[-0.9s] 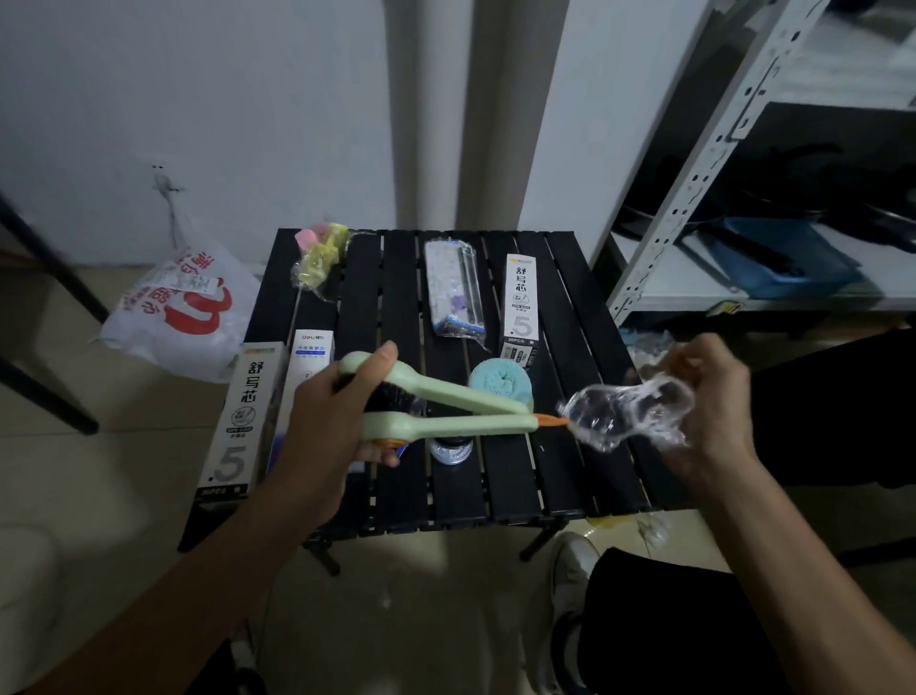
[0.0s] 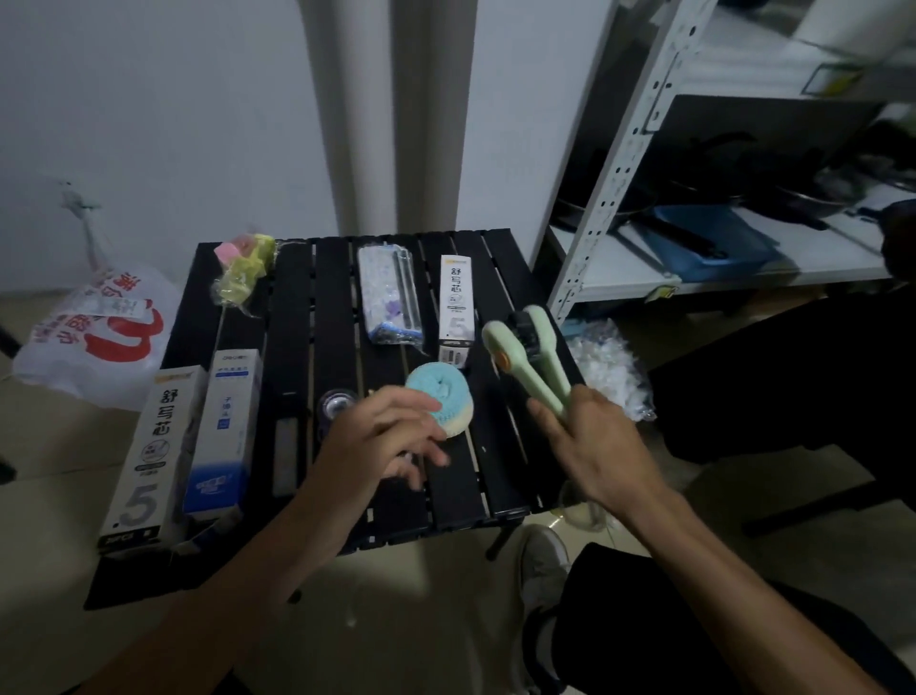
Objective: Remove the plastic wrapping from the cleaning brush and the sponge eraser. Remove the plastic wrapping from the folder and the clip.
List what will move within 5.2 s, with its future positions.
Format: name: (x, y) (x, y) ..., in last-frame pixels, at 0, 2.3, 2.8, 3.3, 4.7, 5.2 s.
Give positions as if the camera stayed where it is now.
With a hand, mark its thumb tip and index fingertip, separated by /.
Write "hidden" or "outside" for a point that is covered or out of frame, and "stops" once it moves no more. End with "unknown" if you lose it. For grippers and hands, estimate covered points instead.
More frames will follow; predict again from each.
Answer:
mint green cleaning brush: (537, 370) (540, 407) stops
white pen refill box: (455, 308) (455, 308) (455, 308) (455, 308) (473, 270) (490, 278)

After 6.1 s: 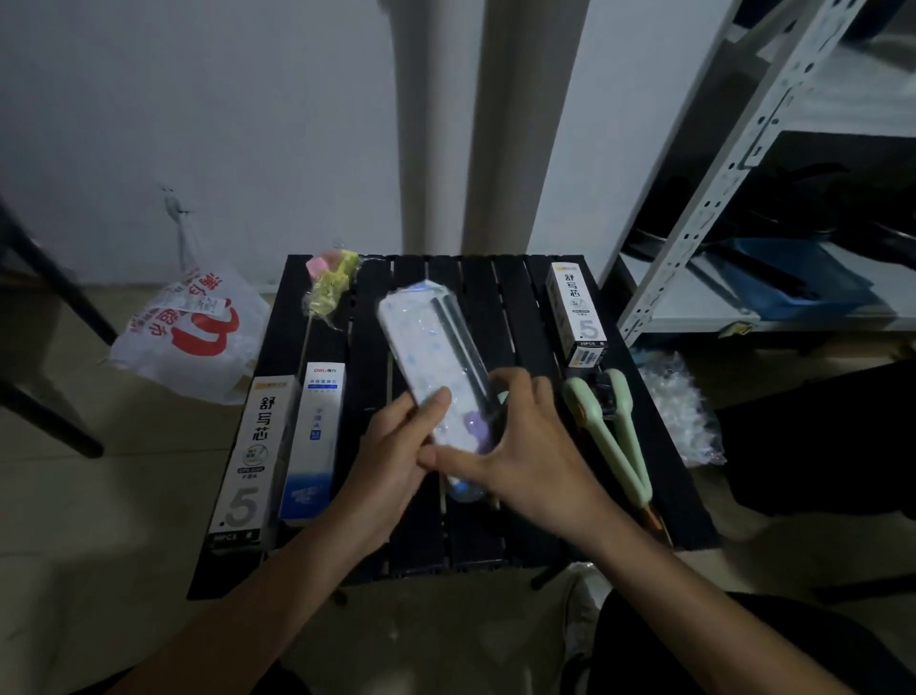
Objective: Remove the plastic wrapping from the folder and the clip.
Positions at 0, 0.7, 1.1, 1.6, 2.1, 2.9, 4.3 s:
flat white folder pack with red stripes: (438, 384) (471, 464) (465, 469) (461, 450) (463, 440) (420, 406) (489, 430)
clear folder wrapping film: (447, 407) (467, 491) (461, 500) (455, 478) (467, 454) (430, 421) (490, 458)
left hand: (444, 396)/(465, 382) (526, 460)/(504, 419) (503, 462)/(516, 462) (492, 440)/(512, 431) (491, 461)/(499, 398) (440, 438)/(449, 387) (493, 459)/(493, 438)
right hand: (424, 454)/(479, 386) (504, 377)/(489, 356) (488, 407)/(494, 394) (507, 382)/(536, 411) (471, 452)/(479, 464) (441, 449)/(455, 479) (534, 354)/(509, 348)

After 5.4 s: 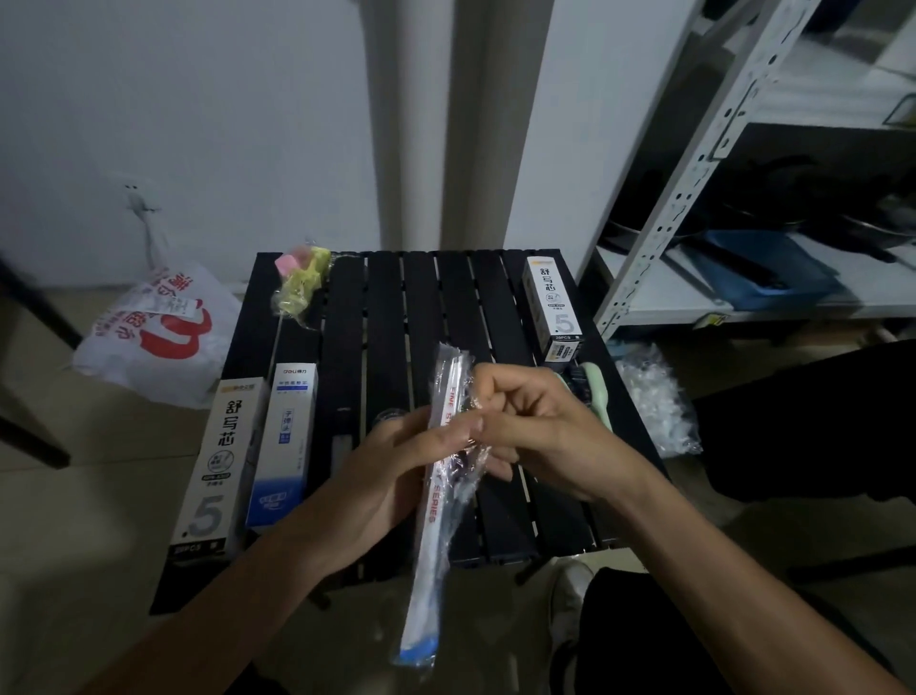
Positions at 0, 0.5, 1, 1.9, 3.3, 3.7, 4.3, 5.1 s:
flat white folder pack with red stripes: (438, 502) (418, 474) (428, 491) (427, 454) (433, 405) (418, 412) (425, 410) (416, 394)
clear folder wrapping film: (451, 494) (450, 464) (442, 491) (447, 482) (450, 420) (428, 422) (450, 441) (474, 422)
left hand: (467, 430)/(503, 428) (462, 431)/(452, 407) (457, 408)/(455, 401) (409, 380)/(421, 372) (438, 364)/(435, 387) (400, 403)/(427, 397) (408, 409)/(425, 378) (382, 371)/(390, 348)
right hand: (458, 419)/(482, 430) (477, 414)/(504, 416) (449, 415)/(443, 446) (467, 413)/(455, 413) (456, 396)/(454, 404) (434, 418)/(433, 420) (440, 408)/(448, 435) (503, 382)/(507, 406)

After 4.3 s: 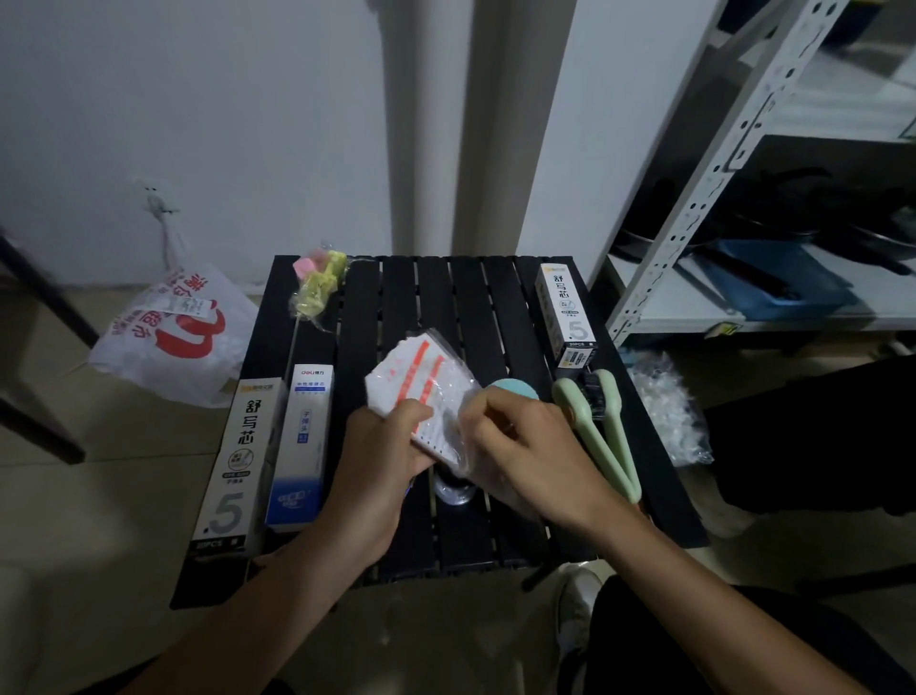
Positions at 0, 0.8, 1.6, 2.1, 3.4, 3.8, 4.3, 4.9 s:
flat white folder pack with red stripes: (444, 413) (436, 397) (472, 436) (459, 422) (418, 402) (417, 398) (442, 406) (446, 437)
clear folder wrapping film: (468, 444) (492, 426) (525, 475) (519, 455) (441, 430) (444, 425) (482, 458) (479, 499)
left hand: (427, 411)/(444, 382) (402, 374)/(411, 352) (448, 402)/(460, 392) (411, 379)/(423, 359) (398, 374)/(407, 373) (387, 370)/(392, 373) (393, 332)/(399, 323) (438, 372)/(442, 354)
right hand: (460, 411)/(467, 438) (520, 387)/(523, 411) (499, 376)/(507, 414) (505, 388)/(506, 405) (431, 476)/(450, 481) (451, 483)/(460, 480) (496, 437)/(525, 430) (457, 460)/(462, 428)

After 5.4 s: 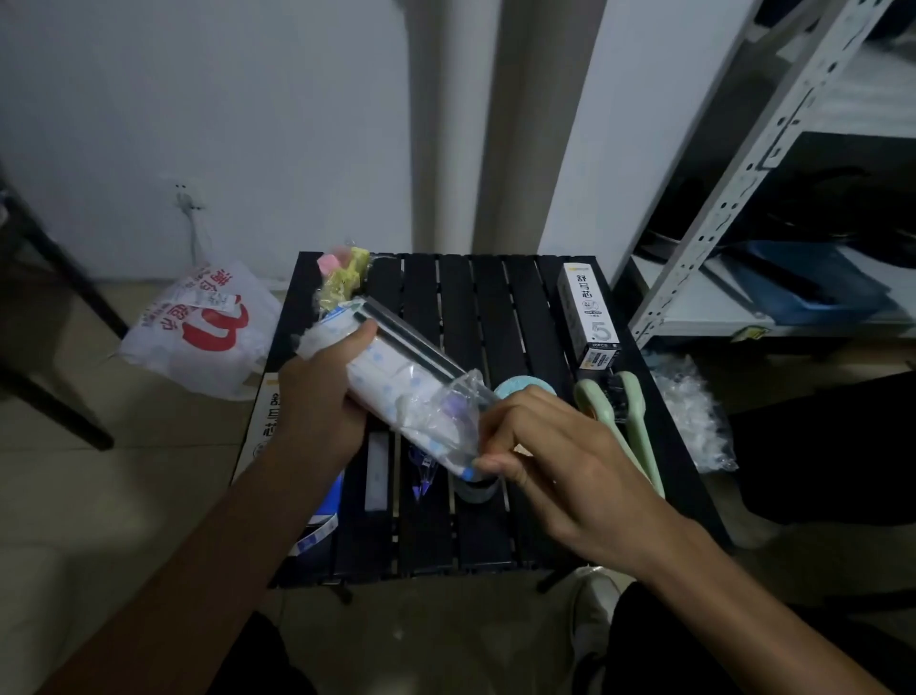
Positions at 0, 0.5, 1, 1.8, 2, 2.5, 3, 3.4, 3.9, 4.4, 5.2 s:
flat white folder pack with red stripes: (402, 387) (442, 429) (425, 415) (449, 445) (432, 430) (428, 425) (464, 412) (451, 433) (395, 396) (416, 403) (397, 382)
clear folder wrapping film: (451, 417) (473, 489) (465, 470) (491, 493) (470, 484) (485, 488) (479, 491) (469, 497) (437, 453) (461, 467) (451, 445)
left hand: (382, 330)/(369, 323) (443, 362)/(439, 357) (412, 356)/(405, 347) (441, 373)/(436, 366) (425, 364)/(419, 357) (414, 338)/(437, 353) (465, 360)/(470, 371) (464, 386)/(483, 371) (407, 367)/(408, 352) (430, 370)/(419, 343) (407, 359)/(390, 331)
right hand: (485, 444)/(501, 455) (460, 465)/(463, 462) (469, 455)/(473, 462) (486, 431)/(502, 456) (485, 430)/(495, 459) (449, 472)/(495, 480) (493, 415)/(493, 453) (500, 424)/(538, 471) (488, 454)/(509, 480) (489, 429)/(478, 421) (437, 468)/(441, 392)

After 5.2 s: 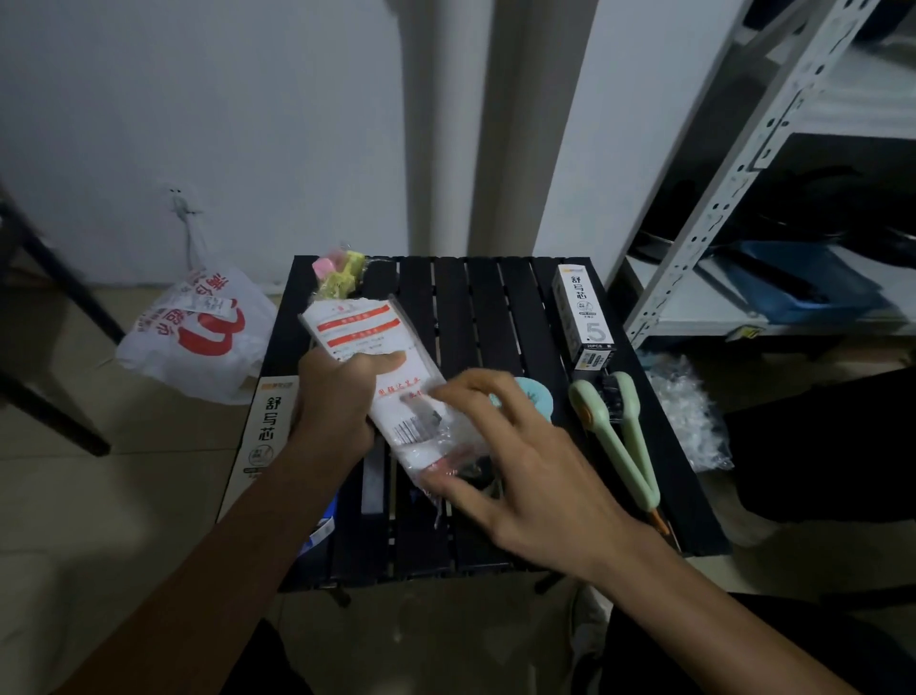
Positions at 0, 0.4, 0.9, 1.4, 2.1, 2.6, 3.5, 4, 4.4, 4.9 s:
flat white folder pack with red stripes: (392, 385) (410, 397) (396, 397) (444, 330) (449, 327) (442, 322) stops
clear folder wrapping film: (445, 449) (451, 493) (485, 451) (611, 349) (660, 360) (694, 368) hidden hidden hidden hidden
left hand: (401, 363)/(385, 335) (424, 384)/(414, 351) (403, 372)/(413, 355) (456, 315)/(448, 305) (469, 284)/(456, 262) (669, 383)/(681, 361) (658, 373)/(678, 367) (574, 383)/(589, 379) (371, 303)/(359, 282) (348, 297)/(315, 270)
right hand: (432, 472)/(435, 396) (412, 489)/(459, 503) (491, 437)/(524, 464) (634, 347)/(616, 332) (660, 344)/(634, 360) (701, 347)/(690, 364) (665, 386)/(654, 383) (683, 341)/(664, 333) (472, 311)/(473, 305) (412, 346)/(411, 349)

